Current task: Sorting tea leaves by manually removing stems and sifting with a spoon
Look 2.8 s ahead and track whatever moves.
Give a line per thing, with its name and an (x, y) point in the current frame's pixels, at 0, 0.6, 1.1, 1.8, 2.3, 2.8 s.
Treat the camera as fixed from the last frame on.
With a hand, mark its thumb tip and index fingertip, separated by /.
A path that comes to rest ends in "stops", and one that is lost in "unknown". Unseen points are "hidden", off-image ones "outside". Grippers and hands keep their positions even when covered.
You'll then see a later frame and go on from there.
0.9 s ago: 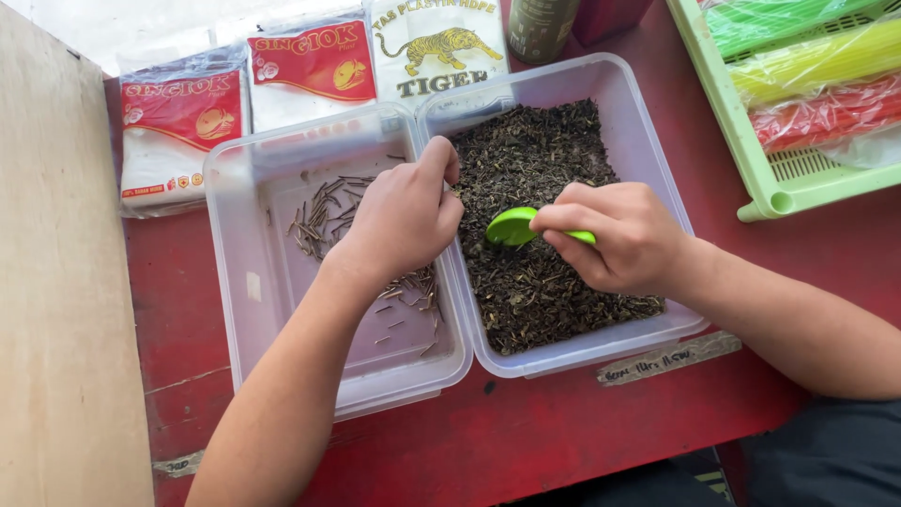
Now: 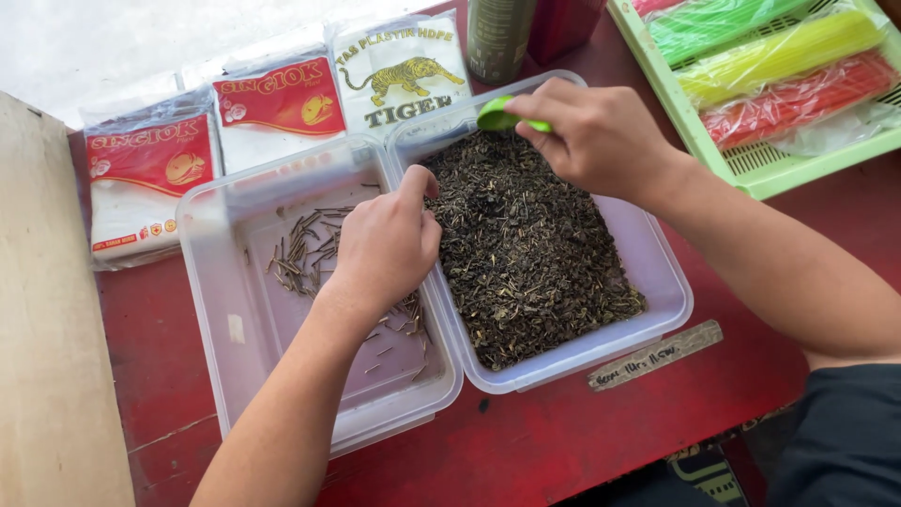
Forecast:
green plastic spoon: (508, 114) (529, 199) (521, 124) (478, 136) (495, 164) (537, 190)
right hand: (520, 128)/(504, 107) (549, 220)/(532, 201) (528, 136)/(521, 120) (485, 144)/(481, 135) (501, 154)/(489, 161) (561, 180)/(547, 177)

